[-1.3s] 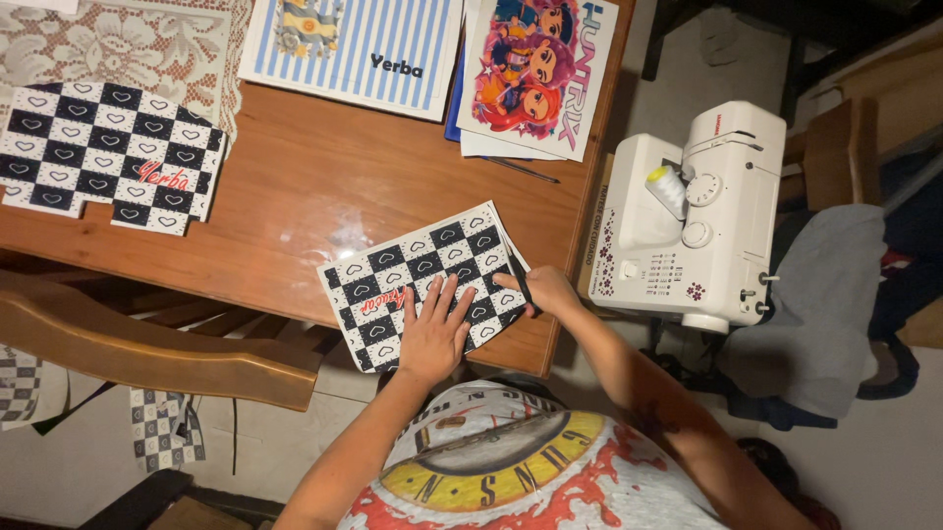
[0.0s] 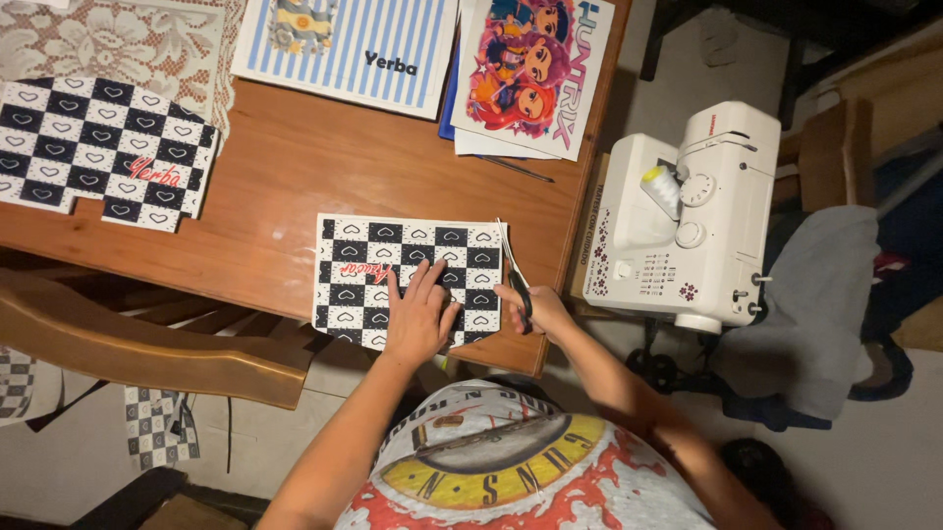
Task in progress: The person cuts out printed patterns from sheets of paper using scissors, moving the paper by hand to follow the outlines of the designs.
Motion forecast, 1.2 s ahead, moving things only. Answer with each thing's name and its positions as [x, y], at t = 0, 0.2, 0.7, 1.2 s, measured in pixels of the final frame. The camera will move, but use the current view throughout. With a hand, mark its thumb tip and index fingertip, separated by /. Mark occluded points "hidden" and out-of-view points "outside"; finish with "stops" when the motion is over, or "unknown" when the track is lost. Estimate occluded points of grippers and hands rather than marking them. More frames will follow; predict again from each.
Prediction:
black-and-white checkered heart sheet labeled Azucar: [408, 281] [408, 280] [408, 268] [401, 257]
left hand: [459, 304]/[444, 299] [458, 305]/[442, 300] [439, 302]/[453, 281] [479, 298]/[475, 260]
right hand: [494, 288]/[511, 314] [491, 282]/[508, 304] [508, 302]/[528, 326] [496, 305]/[512, 330]

